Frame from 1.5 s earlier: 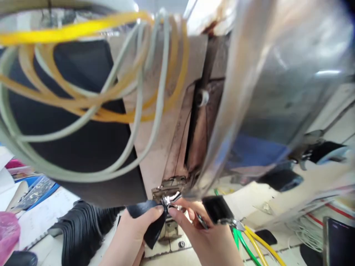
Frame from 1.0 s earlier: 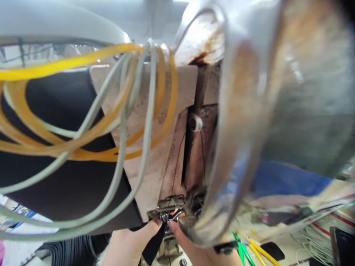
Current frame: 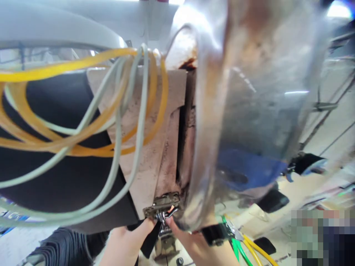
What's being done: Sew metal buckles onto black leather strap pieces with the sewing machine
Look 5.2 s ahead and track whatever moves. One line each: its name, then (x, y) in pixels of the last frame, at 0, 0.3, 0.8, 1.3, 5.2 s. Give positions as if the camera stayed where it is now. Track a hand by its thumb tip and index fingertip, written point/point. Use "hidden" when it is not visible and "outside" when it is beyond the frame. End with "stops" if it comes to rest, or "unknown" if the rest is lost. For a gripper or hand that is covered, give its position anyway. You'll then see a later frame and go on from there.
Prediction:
black leather strap piece: (151, 239) (149, 237) outside outside outside
left hand: (155, 208)/(150, 201) (156, 208)/(145, 194) outside/(136, 255) outside outside
right hand: (170, 232)/(167, 235) (170, 221)/(175, 246) outside outside unknown

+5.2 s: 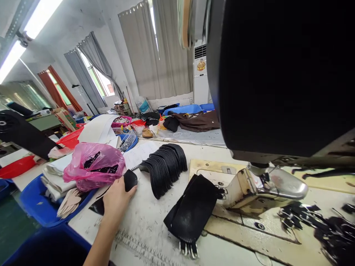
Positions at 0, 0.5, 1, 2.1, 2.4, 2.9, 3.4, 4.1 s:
black leather strap piece: (115, 192) (117, 194) (145, 228) outside outside outside (264, 213) (275, 199)
metal buckle with black tab: hidden hidden hidden outside outside outside (297, 211) (293, 197)
left hand: (133, 184)/(126, 182) (135, 186)/(125, 175) (153, 206)/(147, 198) outside outside outside (274, 211)/(249, 194) (289, 199)/(281, 194)

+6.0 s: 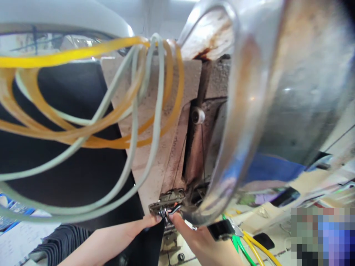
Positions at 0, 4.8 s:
black leather strap piece: (147, 244) outside
left hand: (165, 212)/(170, 214) outside
right hand: (175, 214)/(169, 224) outside

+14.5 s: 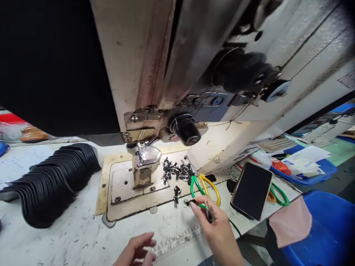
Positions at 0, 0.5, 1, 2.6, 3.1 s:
dark thread snips: (209, 213) (190, 243) (181, 239) hidden hidden
metal buckle with black tab: (189, 202) (158, 236) (152, 240) hidden hidden
right hand: (192, 202)/(190, 204) (162, 236)/(164, 228) (152, 242)/(153, 246) unknown

